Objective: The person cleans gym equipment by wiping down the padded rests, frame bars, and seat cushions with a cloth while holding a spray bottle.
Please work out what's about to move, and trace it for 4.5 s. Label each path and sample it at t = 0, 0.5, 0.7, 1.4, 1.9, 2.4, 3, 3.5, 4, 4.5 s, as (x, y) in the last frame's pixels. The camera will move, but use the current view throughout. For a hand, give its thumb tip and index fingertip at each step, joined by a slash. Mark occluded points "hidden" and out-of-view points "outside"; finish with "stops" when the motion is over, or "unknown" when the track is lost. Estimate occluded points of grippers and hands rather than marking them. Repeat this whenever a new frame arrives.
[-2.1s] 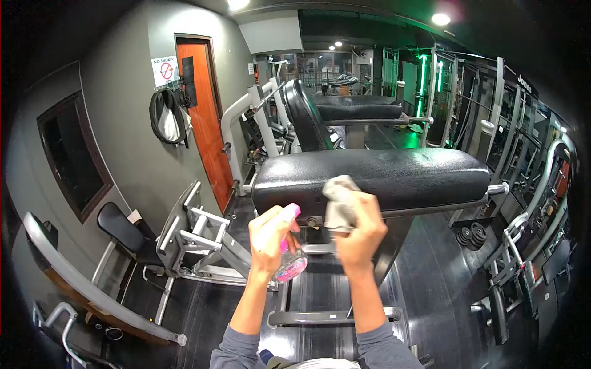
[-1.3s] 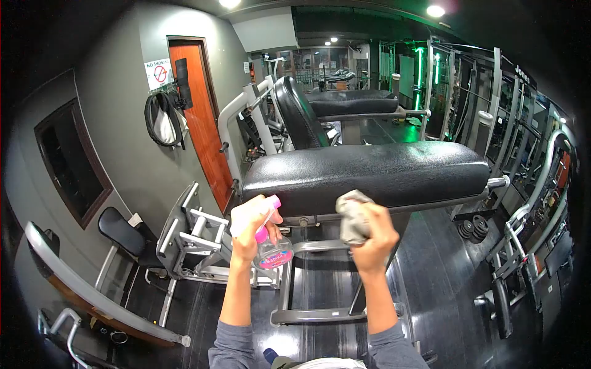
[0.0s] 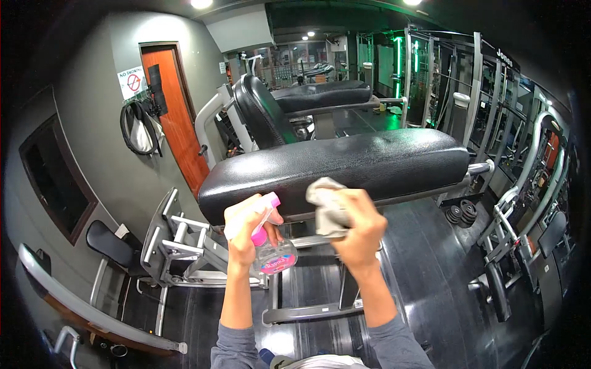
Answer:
clear spray bottle with pink nozzle: (268, 241) (273, 241) (277, 240) (314, 237) (307, 238) (303, 241) (367, 226) (377, 223) (385, 225) (396, 225)
grey cleaning cloth: (328, 207) (355, 213) (331, 201) (398, 187) (400, 202) (408, 194) (435, 181) (402, 186) (409, 198) (432, 196)
left hand: (260, 209)/(275, 219) (263, 209)/(279, 219) (269, 207)/(285, 210) (321, 195)/(333, 201) (324, 201)/(329, 216) (321, 198)/(327, 217) (377, 187)/(381, 197) (375, 184)/(377, 198) (381, 187)/(382, 202) (395, 190)/(396, 203)
right hand: (327, 215)/(329, 193) (348, 214)/(357, 196) (331, 212)/(338, 186) (393, 189)/(399, 172) (392, 194)/(403, 186) (401, 186)/(412, 176) (431, 189)/(436, 165) (401, 205)/(404, 170) (403, 211)/(411, 181) (423, 204)/(435, 181)

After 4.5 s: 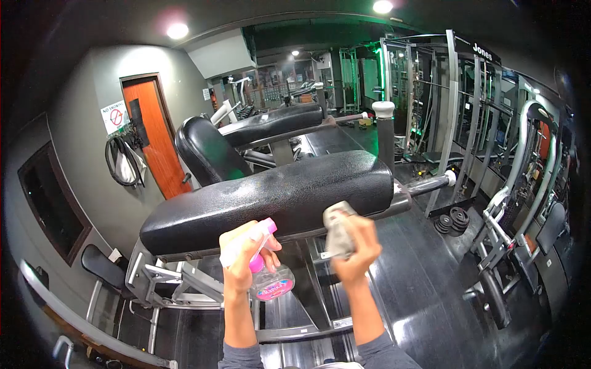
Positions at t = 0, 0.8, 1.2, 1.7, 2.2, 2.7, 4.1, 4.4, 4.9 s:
clear spray bottle with pink nozzle: (265, 267) (304, 255) (308, 255) (279, 274) (183, 309) (163, 300) (147, 299) (148, 298) (156, 295)
grey cleaning cloth: (338, 231) (354, 216) (369, 224) (337, 248) (225, 284) (184, 276) (175, 278) (195, 277) (219, 278)
left hand: (256, 234)/(273, 244) (311, 218)/(317, 232) (313, 222)/(317, 236) (275, 249)/(284, 257) (165, 286)/(178, 289) (158, 278)/(165, 288) (143, 280)/(153, 285) (144, 280)/(153, 282) (154, 278)/(164, 281)
right hand: (331, 239)/(338, 215) (352, 229)/(357, 199) (363, 232)/(372, 208) (325, 248)/(332, 230) (221, 287)/(214, 271) (184, 279)/(175, 262) (178, 282)/(170, 266) (197, 270)/(192, 261) (217, 267)/(221, 263)

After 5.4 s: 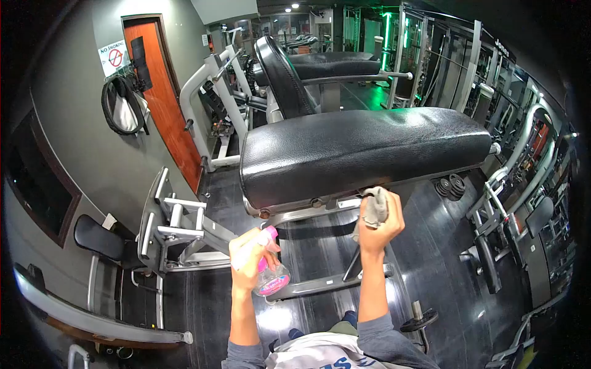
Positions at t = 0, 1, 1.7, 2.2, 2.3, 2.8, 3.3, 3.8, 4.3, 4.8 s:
clear spray bottle with pink nozzle: (268, 267) (350, 250) (417, 232) (425, 229) (429, 225) (449, 212) (459, 204) (455, 216) (408, 237) (389, 250)
grey cleaning cloth: (373, 209) (397, 205) (449, 190) (448, 188) (438, 196) (455, 187) (480, 176) (458, 188) (430, 215) (400, 215)
left hand: (263, 240)/(275, 250) (348, 226)/(350, 231) (416, 210)/(413, 218) (424, 206)/(420, 214) (429, 202)/(425, 210) (452, 190)/(443, 200) (462, 182)/(457, 191) (457, 195)/(450, 202) (401, 211)/(399, 223) (381, 229)/(382, 235)
right hand: (363, 199)/(373, 189) (391, 199)/(401, 185) (442, 183)/(450, 174) (439, 182)/(447, 178) (431, 190)/(439, 183) (450, 188)/(459, 173) (478, 171)/(484, 164) (453, 182)/(457, 178) (431, 213)/(432, 197) (399, 222)/(402, 207)

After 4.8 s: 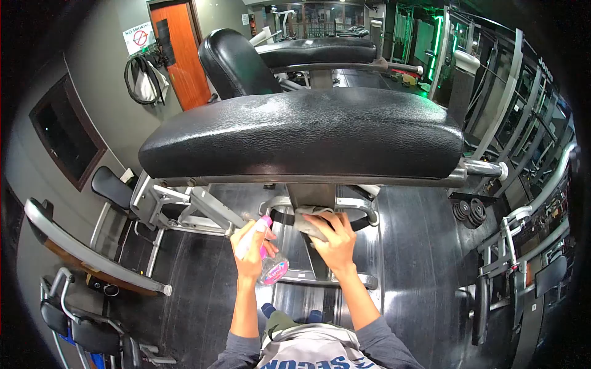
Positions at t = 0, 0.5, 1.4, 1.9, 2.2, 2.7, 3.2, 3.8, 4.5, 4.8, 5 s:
clear spray bottle with pink nozzle: (269, 255) (268, 258) (263, 265) (268, 268) (266, 268) (261, 269) (277, 268) stops
grey cleaning cloth: (311, 222) (302, 219) (325, 239) (301, 238) (294, 213) (317, 224) (321, 238) (338, 229) (316, 250) (303, 239) (308, 252)
left hand: (260, 227)/(270, 235) (262, 229)/(271, 239) (256, 240)/(265, 249) (262, 243)/(273, 250) (258, 241)/(270, 248) (254, 244)/(265, 252) (275, 244)/(283, 253) (276, 244)/(286, 252) (265, 242)/(277, 249) stops
right hand: (313, 231)/(309, 213) (306, 232)/(296, 215) (323, 242)/(327, 227) (300, 245)/(300, 227) (288, 219)/(293, 197) (313, 230)/(319, 213) (316, 240)/(322, 225) (337, 220)/(344, 214) (309, 253)/(317, 245) (297, 237)/(306, 229) (302, 254)/(309, 246)

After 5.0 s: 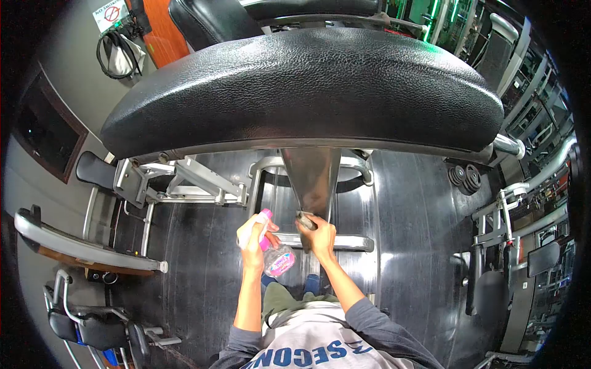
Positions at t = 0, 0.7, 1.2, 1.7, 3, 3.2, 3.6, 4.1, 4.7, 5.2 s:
clear spray bottle with pink nozzle: (272, 247) (268, 249) (274, 248) (282, 253) (273, 256) (275, 256) (264, 244) (307, 151) (349, 86) (337, 67)
grey cleaning cloth: (306, 221) (311, 229) (320, 225) (324, 234) (308, 230) (307, 234) (332, 226) (478, 192) (533, 105) (488, 98)
left hand: (257, 220)/(271, 225) (255, 221)/(268, 225) (267, 219)/(278, 223) (287, 228)/(292, 234) (279, 231)/(284, 239) (280, 231)/(285, 238) (271, 219)/(279, 228) (406, 32)/(388, 89) (448, 0)/(421, 56) outside/(385, 33)
right hand: (300, 224)/(306, 215) (305, 228)/(311, 224) (316, 226)/(323, 217) (328, 223)/(333, 220) (312, 227)/(308, 223) (312, 230)/(308, 227) (338, 218)/(338, 209) (475, 190)/(490, 143) (527, 107)/(514, 67) (475, 61)/(465, 51)

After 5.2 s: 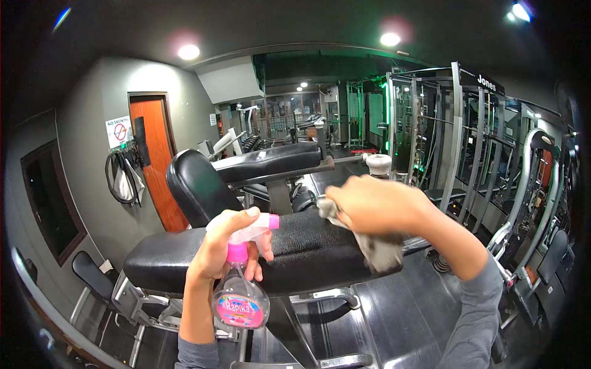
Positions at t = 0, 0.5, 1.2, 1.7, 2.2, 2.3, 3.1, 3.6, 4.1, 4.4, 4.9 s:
clear spray bottle with pink nozzle: (240, 272) (244, 273) (215, 272) (186, 269) (173, 269) (172, 269) (165, 269) (153, 271) (144, 272) (140, 271) (131, 271)
grey cleaning cloth: (365, 235) (348, 231) (340, 230) (292, 224) (283, 221) (270, 231) (281, 228) (258, 243) (248, 224) (242, 225) (222, 239)
left hand: (251, 209)/(267, 243) (252, 210)/(267, 248) (248, 207)/(253, 243) (215, 216)/(224, 245) (191, 226)/(213, 231) (192, 228)/(213, 233) (180, 229)/(203, 235) (162, 230)/(182, 244) (160, 233)/(172, 253) (157, 234)/(170, 252) (138, 236)/(148, 256)
right hand: (346, 217)/(344, 209) (332, 215)/(321, 206) (326, 227)/(308, 217) (286, 226)/(273, 215) (273, 223)/(263, 214) (268, 237)/(253, 226) (271, 231)/(255, 223) (249, 251)/(230, 242) (237, 237)/(228, 232) (226, 232)/(222, 225) (215, 245)/(204, 237)

